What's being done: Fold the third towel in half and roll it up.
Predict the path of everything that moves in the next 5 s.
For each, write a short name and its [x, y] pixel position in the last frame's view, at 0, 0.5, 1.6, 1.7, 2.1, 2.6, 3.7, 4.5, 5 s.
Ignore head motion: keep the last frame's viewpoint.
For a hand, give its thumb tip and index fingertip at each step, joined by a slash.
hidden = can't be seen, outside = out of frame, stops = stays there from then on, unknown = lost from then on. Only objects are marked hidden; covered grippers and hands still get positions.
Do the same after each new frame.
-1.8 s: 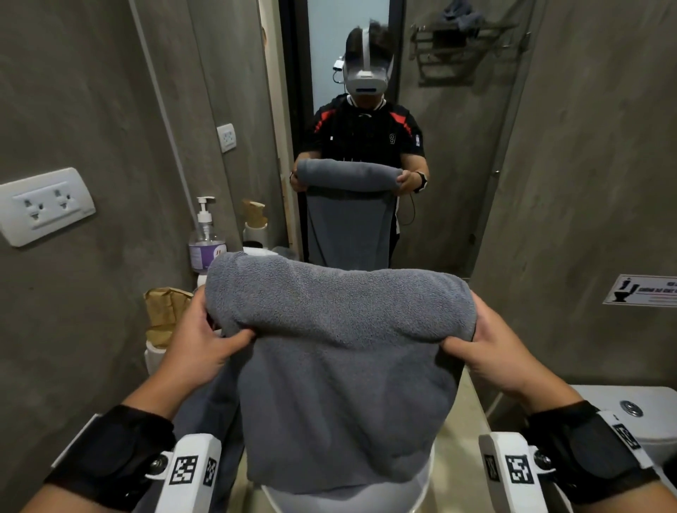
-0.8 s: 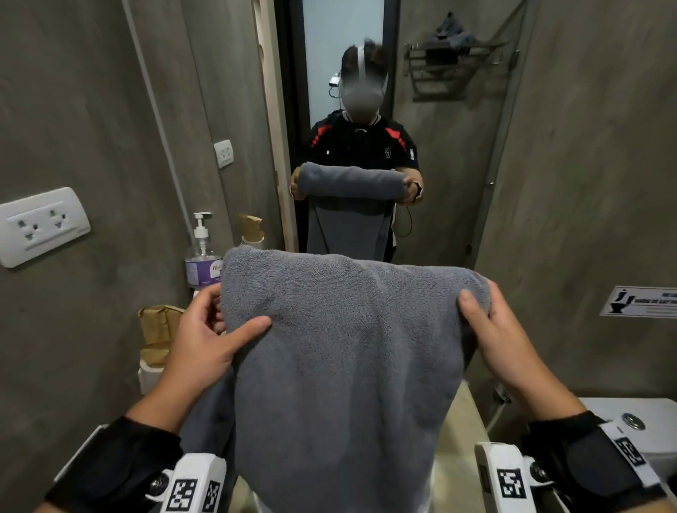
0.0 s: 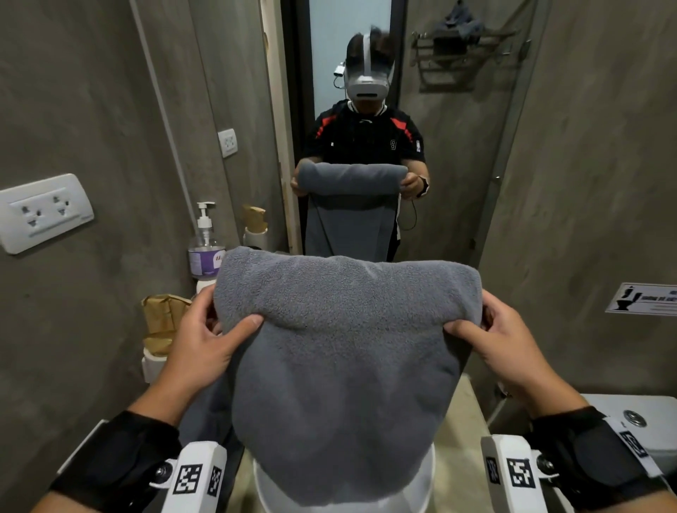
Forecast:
grey towel: [347, 338] [360, 323] [354, 339] [356, 334] [357, 335] [340, 334] [349, 329] [339, 342] [344, 334]
left hand: [257, 322]/[240, 286] [273, 314]/[257, 272] [256, 325]/[244, 286] [253, 314]/[250, 288] [265, 331]/[257, 290] [247, 312]/[237, 286] [253, 314]/[250, 290] [243, 334]/[234, 312] [250, 351]/[241, 311]
right hand: [446, 327]/[444, 294] [465, 294]/[480, 258] [454, 325]/[455, 293] [456, 310]/[460, 290] [464, 286]/[461, 282] [423, 363]/[459, 281] [457, 289]/[442, 302] [449, 366]/[436, 302] [446, 324]/[442, 307]

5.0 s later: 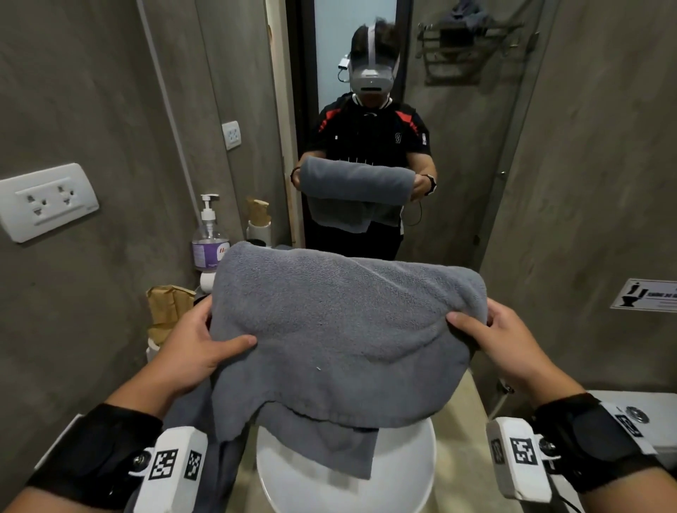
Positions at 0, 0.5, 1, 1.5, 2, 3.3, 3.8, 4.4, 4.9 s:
grey towel: [347, 326] [355, 312] [344, 328] [350, 324] [354, 287] [320, 417] [308, 405] [260, 374] [202, 407]
left hand: [253, 342]/[244, 302] [253, 307]/[254, 282] [255, 339]/[245, 296] [248, 327]/[245, 296] [247, 276]/[249, 264] [306, 415]/[302, 353] [282, 379]/[255, 335] [254, 462]/[222, 405] [176, 508]/[144, 445]
right hand: [450, 316]/[446, 300] [461, 281]/[470, 256] [440, 359]/[444, 285] [456, 336]/[448, 314] [458, 308]/[442, 299] [341, 454]/[331, 410] [309, 426]/[313, 395] [258, 365]/[293, 357] [193, 416]/[230, 366]

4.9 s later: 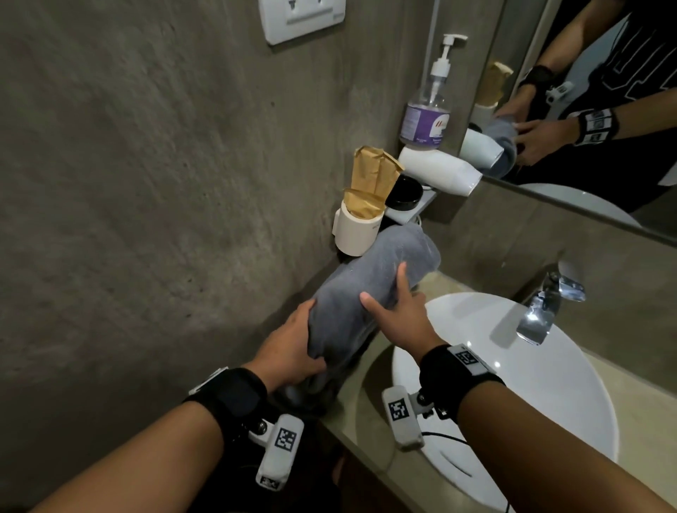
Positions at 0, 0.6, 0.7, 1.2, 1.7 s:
grey towel: [368, 288] [348, 292] stops
left hand: [329, 360]/[316, 294] [315, 342]/[336, 294] [314, 341]/[332, 292] [317, 340]/[326, 288] [322, 320]/[337, 290]
right hand: [362, 294]/[404, 261] [347, 284]/[371, 250] [343, 282]/[367, 248] [369, 312]/[362, 271] [357, 292]/[349, 271]

